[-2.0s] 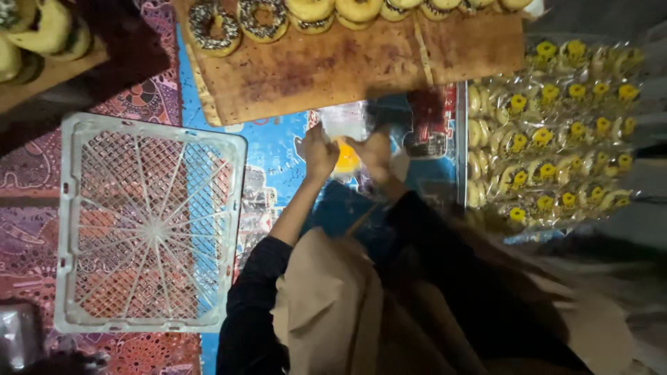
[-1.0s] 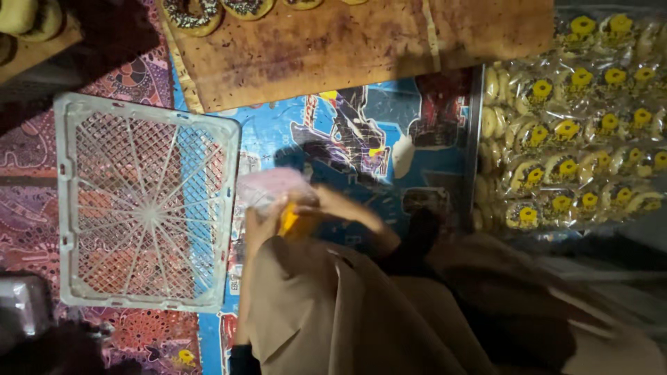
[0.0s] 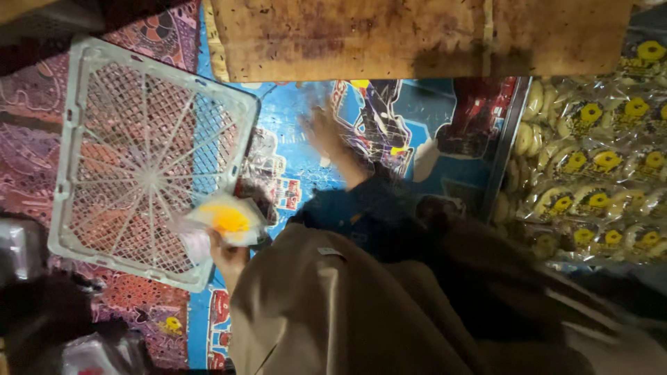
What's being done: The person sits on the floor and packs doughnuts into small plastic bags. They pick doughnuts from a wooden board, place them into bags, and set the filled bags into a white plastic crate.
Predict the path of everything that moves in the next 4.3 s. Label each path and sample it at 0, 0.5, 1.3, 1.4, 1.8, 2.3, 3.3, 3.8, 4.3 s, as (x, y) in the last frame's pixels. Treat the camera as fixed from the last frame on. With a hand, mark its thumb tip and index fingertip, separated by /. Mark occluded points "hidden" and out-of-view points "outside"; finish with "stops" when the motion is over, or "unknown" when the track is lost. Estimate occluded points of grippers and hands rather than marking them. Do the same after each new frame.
stack of clear plastic bags with yellow logos: (219, 224) (177, 254) (148, 249) (195, 237) (319, 130) (358, 97) (370, 111) (371, 103) (371, 103)
left hand: (210, 233)/(220, 215) (158, 264)/(176, 241) (139, 264)/(149, 244) (190, 248)/(187, 227) (314, 130)/(310, 128) (333, 100)/(307, 54) (253, 148)/(244, 128) (430, 238)/(418, 228) (382, 134)/(384, 122)
right hand: (296, 127)/(295, 118) (298, 174)/(301, 160) (260, 250)/(262, 242) (288, 210)/(293, 213) (399, 154)/(391, 148) (490, 186)/(490, 180) (378, 105)/(396, 82) (400, 62)/(413, 62) (390, 78)/(412, 74)

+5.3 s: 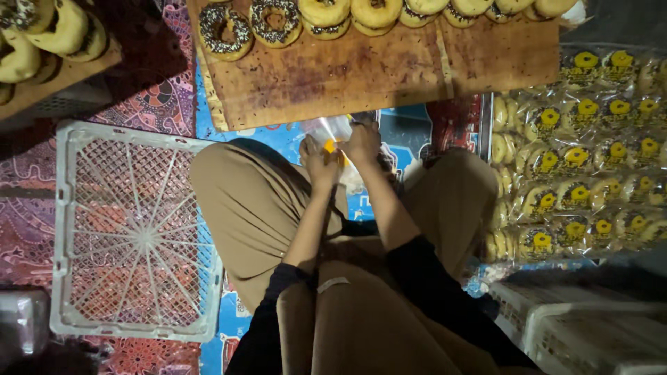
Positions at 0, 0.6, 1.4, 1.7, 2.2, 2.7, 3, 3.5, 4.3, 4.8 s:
stack of clear plastic bags with yellow logos: (333, 148) (329, 147) (345, 169) (326, 164) (344, 165) (358, 151) (356, 155) (362, 150) stops
ring doughnut with chocolate sprinkles: (324, 7) (324, 7) (324, 7) (324, 7) (324, 7) (324, 7) (324, 7) (324, 7) (341, 17) (305, 146)
small clear bag with yellow logo: hidden hidden hidden hidden hidden hidden hidden (364, 158) (234, 107) (300, 144)
left hand: (338, 146)/(318, 138) (326, 143)/(293, 124) (340, 150)/(340, 136) (331, 135)/(308, 119) (370, 164)/(360, 150) (346, 138)/(336, 132) (343, 153)/(331, 136) (368, 150)/(359, 148) (206, 103)/(223, 94) (285, 138)/(297, 105)
right hand: (332, 144)/(348, 125) (323, 142)/(338, 118) (351, 167)/(359, 142) (371, 168)/(368, 145) (399, 168)/(377, 154) (355, 133)/(362, 117) (362, 137)/(366, 115) (371, 163)/(365, 155) (333, 52)/(355, 4) (331, 174)/(328, 138)

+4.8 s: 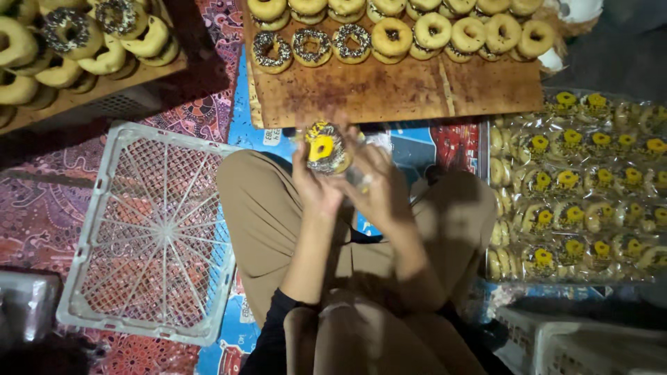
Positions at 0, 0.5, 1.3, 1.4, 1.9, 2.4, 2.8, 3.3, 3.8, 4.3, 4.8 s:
ring doughnut with chocolate sprinkles: (327, 152) (358, 167) (316, 195) (312, 193) (312, 162) (325, 147) stops
ring doughnut with chocolate sprinkles: (392, 36) (392, 36) (392, 36) (392, 36) (392, 36) (392, 36) (391, 41) (358, 154) (309, 139) (311, 165) (312, 191)
small clear bag with yellow logo: (324, 149) (359, 168) (317, 193) (313, 191) (313, 162) (325, 147) stops
small clear bag with yellow logo: hidden hidden hidden hidden hidden (400, 170) (286, 135) (323, 145) (311, 141) (386, 186) (312, 188)
left hand: (309, 148)/(321, 123) (333, 157)/(330, 137) (298, 157)/(297, 146) (291, 145)/(291, 144) (298, 169)/(295, 174) (407, 202)/(407, 185) (264, 121)/(272, 118) (299, 138)/(309, 121) (327, 150)/(326, 120) (373, 191)/(368, 182) (296, 142)/(296, 147)
right hand: (346, 182)/(347, 148) (360, 191)/(360, 181) (420, 215)/(408, 182) (351, 180)/(341, 151) (355, 178)/(356, 166) (389, 190)/(388, 181) (380, 68)/(402, 39) (348, 179)/(376, 145) (353, 164)/(367, 147) (398, 188)/(396, 171) (379, 193)/(364, 176)

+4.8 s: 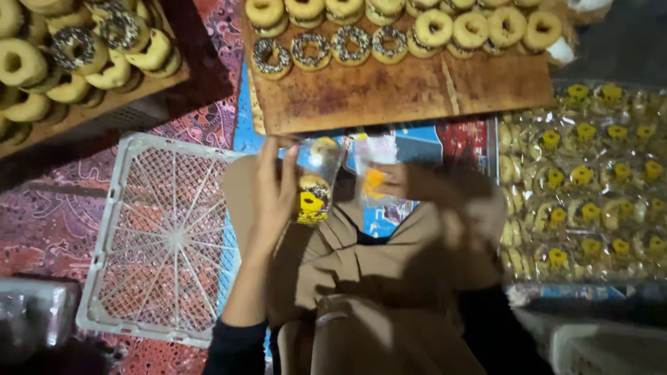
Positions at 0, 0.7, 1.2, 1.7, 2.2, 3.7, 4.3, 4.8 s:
ring doughnut with chocolate sprinkles: (312, 198) (324, 151) (322, 146) stops
ring doughnut with chocolate sprinkles: (432, 28) (432, 28) (432, 28) (423, 30) (417, 32) (366, 213) (356, 169) (294, 199)
small clear bag with yellow logo: (314, 194) (324, 151) (322, 146) stops
small clear bag with yellow logo: hidden (372, 182) (413, 169) (304, 152) (291, 159) (363, 209) (348, 170) (294, 201)
left hand: (295, 149)/(296, 153) (310, 158)/(308, 155) (410, 206)/(410, 183) (276, 141)/(286, 138) (269, 150)/(279, 147) (345, 155)/(351, 146) (334, 182)/(337, 169) (279, 197)/(276, 200)
right hand: (379, 198)/(365, 180) (374, 171)/(371, 164) (389, 211)/(387, 190) unknown

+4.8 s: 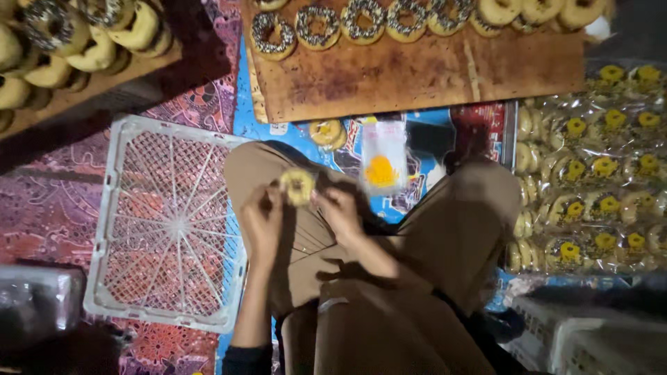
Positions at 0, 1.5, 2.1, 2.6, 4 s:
white plastic mesh crate: (177, 227) (171, 229) (164, 227) stops
ring doughnut with chocolate sprinkles: (330, 136) (322, 227) (285, 252) (302, 245) (224, 166)
ring doughnut with chocolate sprinkles: (325, 130) (313, 216) (276, 240) (297, 234) (208, 162)
ring doughnut with chocolate sprinkles: (297, 187) (310, 201) (274, 223) (295, 219) (192, 160)
small clear bag with yellow logo: (330, 136) (322, 227) (285, 252) (302, 245) (224, 166)
small clear bag with yellow logo: (325, 130) (313, 216) (276, 240) (297, 234) (208, 162)
small clear bag with yellow logo: (297, 187) (307, 203) (270, 226) (293, 220) (190, 161)
left hand: (282, 183)/(279, 187) (268, 217)/(239, 191) (278, 230)/(226, 190) (321, 239)/(294, 203) (317, 167)/(307, 151)
right hand: (314, 188)/(315, 189) (308, 207)/(308, 193) (282, 194)/(296, 205) (319, 257)/(304, 199) (379, 155)/(377, 155)

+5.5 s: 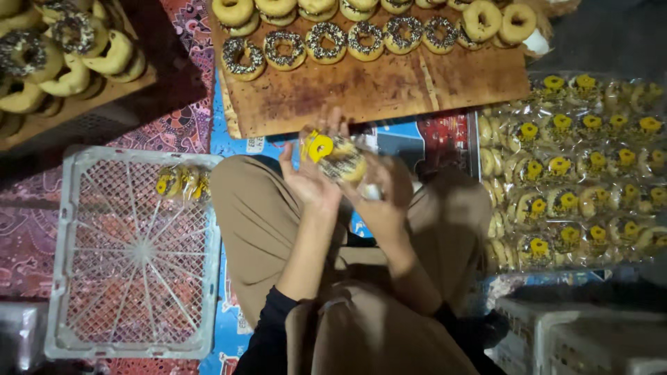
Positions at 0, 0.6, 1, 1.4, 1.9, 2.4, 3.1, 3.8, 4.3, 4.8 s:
ring doughnut with chocolate sprinkles: (342, 164) (330, 171) (353, 206) (315, 206) (275, 207) (267, 211) (310, 150) stops
small clear bag with yellow logo: (321, 148) (327, 167) (353, 201) (340, 193) (278, 203) (270, 212) (310, 150) stops
small clear bag with yellow logo: hidden hidden hidden hidden hidden hidden (348, 172) (342, 168) (345, 173) (430, 152)
left hand: (283, 140)/(302, 119) (309, 157)/(318, 128) (339, 191)/(335, 180) (335, 197)/(332, 184) (267, 158)/(266, 159) (257, 219)/(257, 224) (347, 183)/(340, 188) (343, 212)/(338, 212) (336, 186)/(324, 174) (387, 186)/(382, 155)
right hand: (348, 184)/(369, 159) (349, 177)/(358, 164) (367, 188)/(368, 173) (338, 203)/(347, 199) (340, 199)/(328, 168) (309, 216)/(309, 216) (348, 172)/(347, 155) (343, 167)/(343, 144) (353, 160)/(350, 158) (390, 186)/(407, 148)

